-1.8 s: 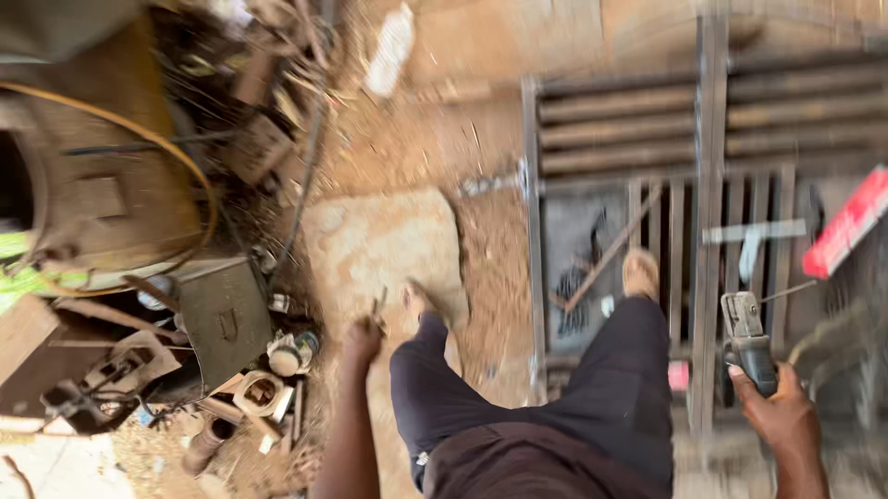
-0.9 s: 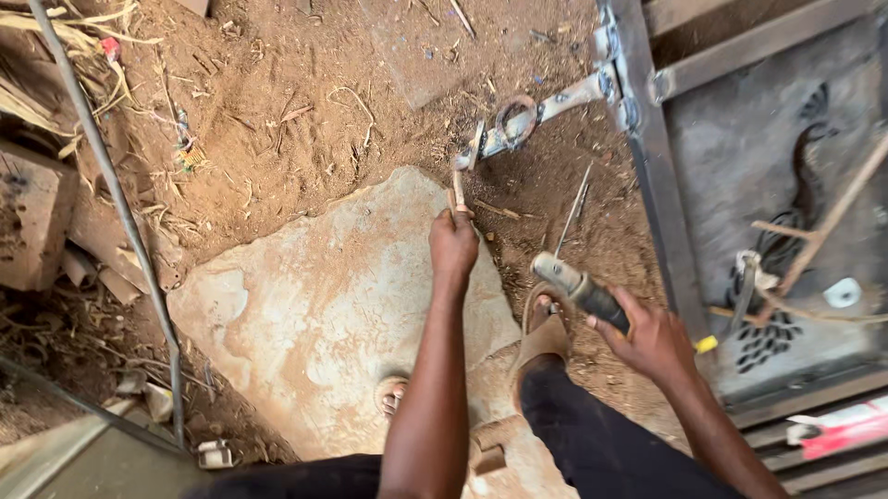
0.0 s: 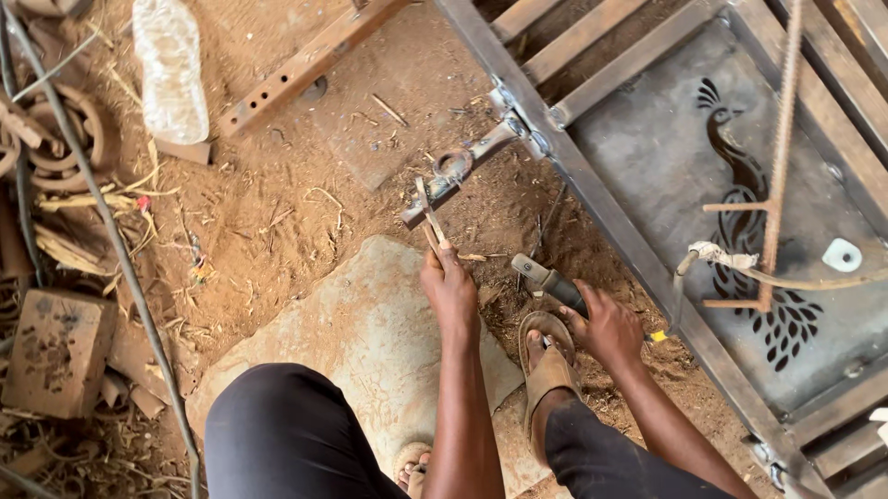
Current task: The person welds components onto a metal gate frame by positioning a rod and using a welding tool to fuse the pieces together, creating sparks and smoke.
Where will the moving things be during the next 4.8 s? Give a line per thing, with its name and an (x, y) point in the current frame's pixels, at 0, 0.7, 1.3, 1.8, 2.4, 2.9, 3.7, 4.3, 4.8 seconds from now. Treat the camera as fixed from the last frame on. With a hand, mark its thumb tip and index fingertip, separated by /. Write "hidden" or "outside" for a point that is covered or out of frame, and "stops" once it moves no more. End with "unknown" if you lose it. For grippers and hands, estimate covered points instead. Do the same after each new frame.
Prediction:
welding electrode holder: (551, 284) (537, 275) (548, 277) (523, 311) (666, 271) (649, 232) (624, 216) (608, 200) (615, 192)
short metal rod: (437, 233) (608, 104) (407, 282) (403, 289) (539, 77) (547, 97) (534, 69) (532, 75) (533, 77)
short metal rod: (430, 238) (596, 117) (399, 288) (394, 294) (399, 304) stops
hinged metal gate latch: (458, 169) (559, 79) (551, 63) stops
left hand: (444, 242)/(461, 253) (609, 136)/(602, 152) (410, 299)/(394, 296) (407, 306)/(406, 308) (558, 124)/(552, 102) (541, 131)/(553, 119) (540, 111)/(552, 114) stops
right hand: (567, 313)/(582, 282) (563, 306)/(582, 279) (565, 302)/(581, 275) (525, 344)/(535, 310) (661, 324)/(665, 265) (600, 315)/(662, 207) (567, 284)/(625, 213) (550, 272)/(614, 191) (554, 270)/(616, 194)

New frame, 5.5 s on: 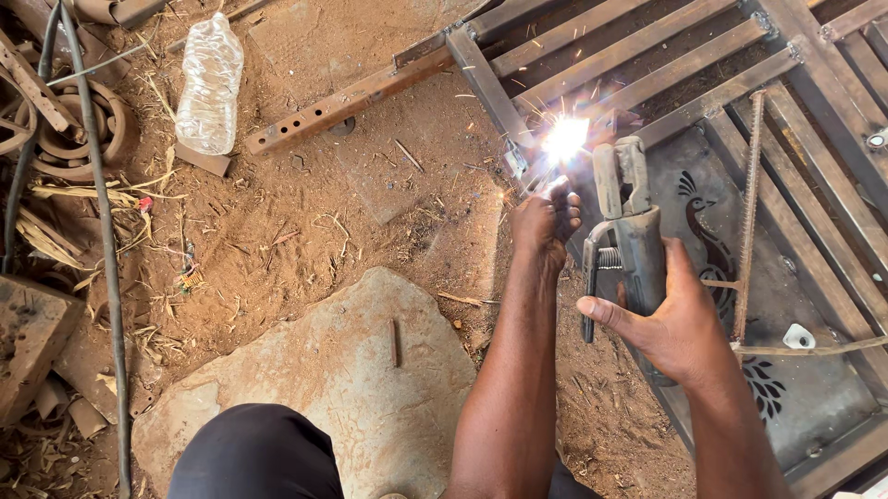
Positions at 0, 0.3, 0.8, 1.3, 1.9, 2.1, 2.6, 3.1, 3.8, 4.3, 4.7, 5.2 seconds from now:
welding electrode holder: (634, 238) (624, 239) (594, 241) (578, 241) (572, 249) (557, 251) (550, 251) (556, 250) (562, 250) (564, 244) stops
left hand: (561, 181)/(568, 183) (561, 182)/(568, 186) (564, 191)/(569, 196) (525, 304)/(569, 301) (538, 309)/(572, 310) (530, 313)/(563, 310) (521, 305)/(553, 304) (528, 306)/(558, 302) (532, 304)/(563, 300) (532, 300)/(564, 296) stops
right hand: (586, 303)/(629, 246) (616, 277)/(628, 244) (590, 280)/(613, 243) (586, 286)/(612, 253) (568, 301)/(594, 257) (562, 306)/(586, 248) (556, 312)/(583, 242) (560, 309)/(584, 238) (567, 306)/(590, 237) (566, 305)/(590, 236) (568, 299)/(595, 232) (567, 296)/(590, 229)

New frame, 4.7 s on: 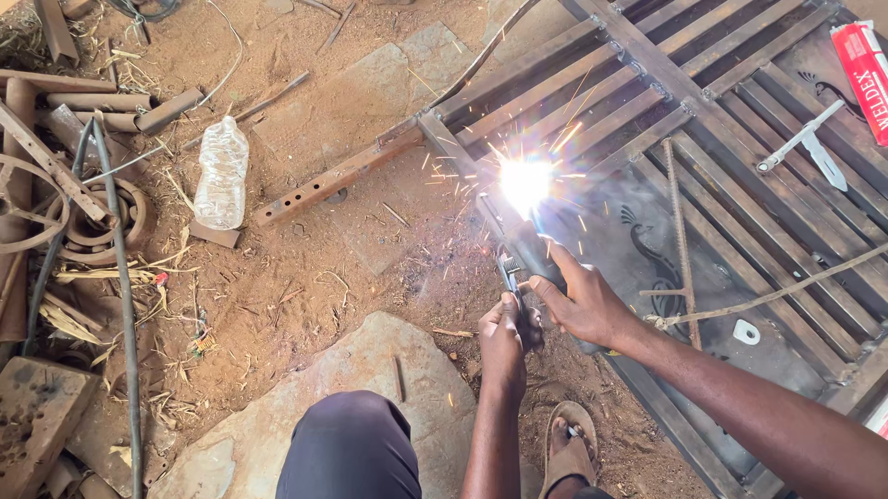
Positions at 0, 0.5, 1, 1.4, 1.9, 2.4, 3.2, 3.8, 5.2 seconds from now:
welding electrode holder: (524, 247) (526, 245) (528, 239) (531, 237) (502, 290) (504, 269) (508, 269) stops
left hand: (507, 293)/(531, 290) (508, 291)/(532, 287) (511, 286)/(536, 285) (514, 287)/(539, 284) (521, 313)/(533, 301) (506, 309)/(520, 288) (521, 295)/(533, 289) stops
right hand: (533, 283)/(545, 236) (532, 281)/(542, 234) (538, 275)/(549, 227) (542, 277)/(552, 230) (525, 332)/(513, 281) (523, 308)/(526, 260) (529, 309)/(538, 266) stops

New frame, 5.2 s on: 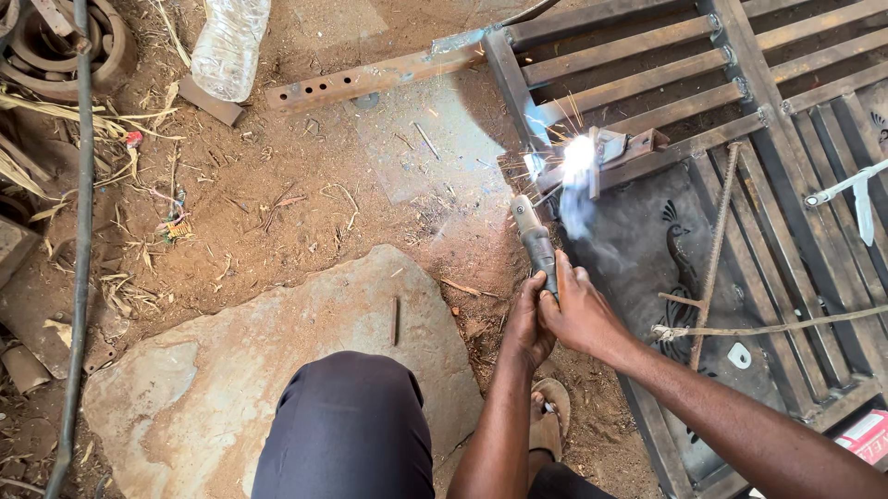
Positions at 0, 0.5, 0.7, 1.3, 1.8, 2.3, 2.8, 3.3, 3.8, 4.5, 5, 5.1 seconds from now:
welding electrode holder: (536, 244) (536, 244) (536, 244) (536, 240) (535, 241) (534, 238) (535, 239) (531, 239) (640, 266) (633, 248) stops
left hand: (537, 275)/(558, 276) (536, 273)/(561, 276) (536, 273)/(562, 274) (542, 274)/(553, 272) (539, 274)/(553, 271) (539, 272)/(553, 268) (539, 274)/(553, 269) (545, 280)/(532, 262) (606, 317)/(596, 282) (597, 296)/(595, 262) (592, 295)/(588, 255) (591, 298)/(588, 257)
right hand: (547, 297)/(568, 249) (543, 298)/(564, 249) (543, 299)/(564, 248) (546, 297)/(567, 246) (543, 296)/(565, 243) (542, 293)/(562, 243) (543, 296)/(564, 244) (545, 302)/(558, 249) (634, 294)/(621, 284) (639, 263)/(621, 263) (628, 266)/(617, 269) (627, 266)/(615, 269)

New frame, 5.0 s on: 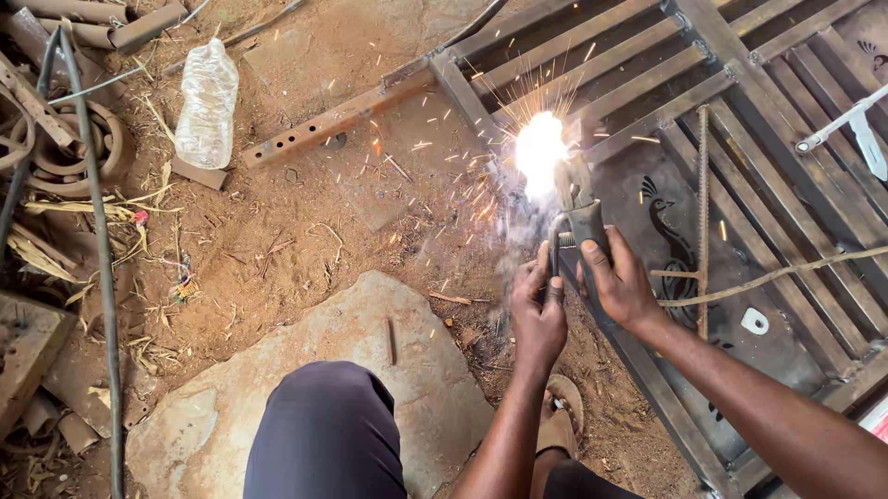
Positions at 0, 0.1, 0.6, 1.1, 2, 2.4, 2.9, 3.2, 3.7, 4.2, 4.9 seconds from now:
welding electrode holder: (584, 225) (584, 224) (584, 220) (573, 214) (544, 201) (538, 197) (544, 197) (543, 195) (551, 199) (580, 200) (558, 202)
left hand: (558, 279)/(546, 241) (559, 281)/(550, 243) (550, 278)/(544, 252) (550, 278)/(546, 248) (517, 249)/(527, 237) (517, 244)/(527, 237) (520, 242)/(529, 234) (519, 243)/(526, 229) (525, 241)/(530, 222) (544, 240)/(540, 210) (528, 244)/(534, 221)
right hand: (586, 244)/(583, 249) (586, 245)/(582, 250) (588, 247)/(599, 222) (581, 235)/(577, 242) (551, 245)/(557, 201) (551, 243)/(553, 196) (550, 240)/(558, 200) (552, 240)/(557, 199) (559, 239)/(560, 200) (590, 234)/(573, 225) (567, 238)/(564, 203)

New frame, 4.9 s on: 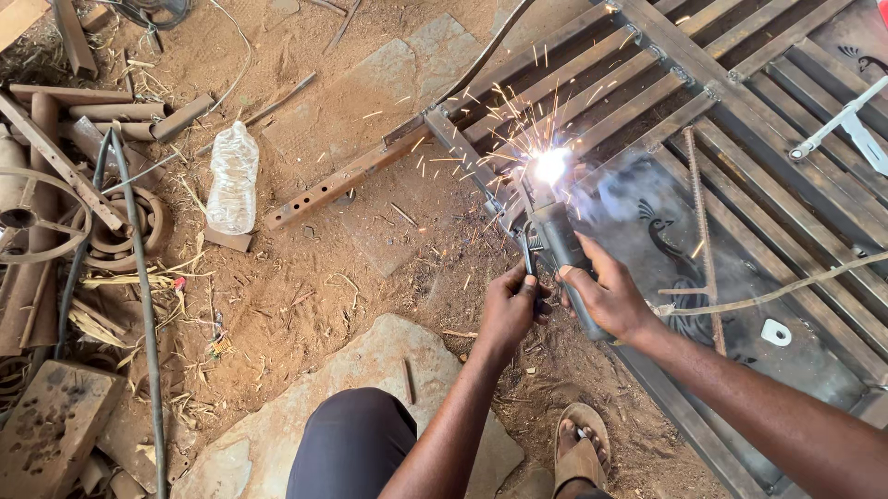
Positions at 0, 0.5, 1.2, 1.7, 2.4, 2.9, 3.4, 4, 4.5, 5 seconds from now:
welding electrode holder: (555, 236) (552, 233) (545, 233) (544, 243) (550, 241) (553, 242) (554, 242) (555, 243) (561, 244) (577, 229)
left hand: (533, 277)/(537, 255) (531, 277)/(539, 261) (534, 284)/(544, 268) (535, 293)/(545, 279) (547, 295)/(540, 270) (546, 288)/(546, 268) (547, 290)/(549, 270) (551, 289)/(555, 274) (553, 287)/(554, 269) (559, 292)/(548, 256)
right hand: (565, 269)/(560, 236) (561, 270)/(562, 232) (561, 282)/(562, 233) (561, 289)/(565, 244) (567, 285)/(575, 242) (570, 280)/(576, 236) (567, 275)/(579, 234) (577, 281)/(582, 243) (576, 278)/(576, 239) (593, 272)/(584, 234)

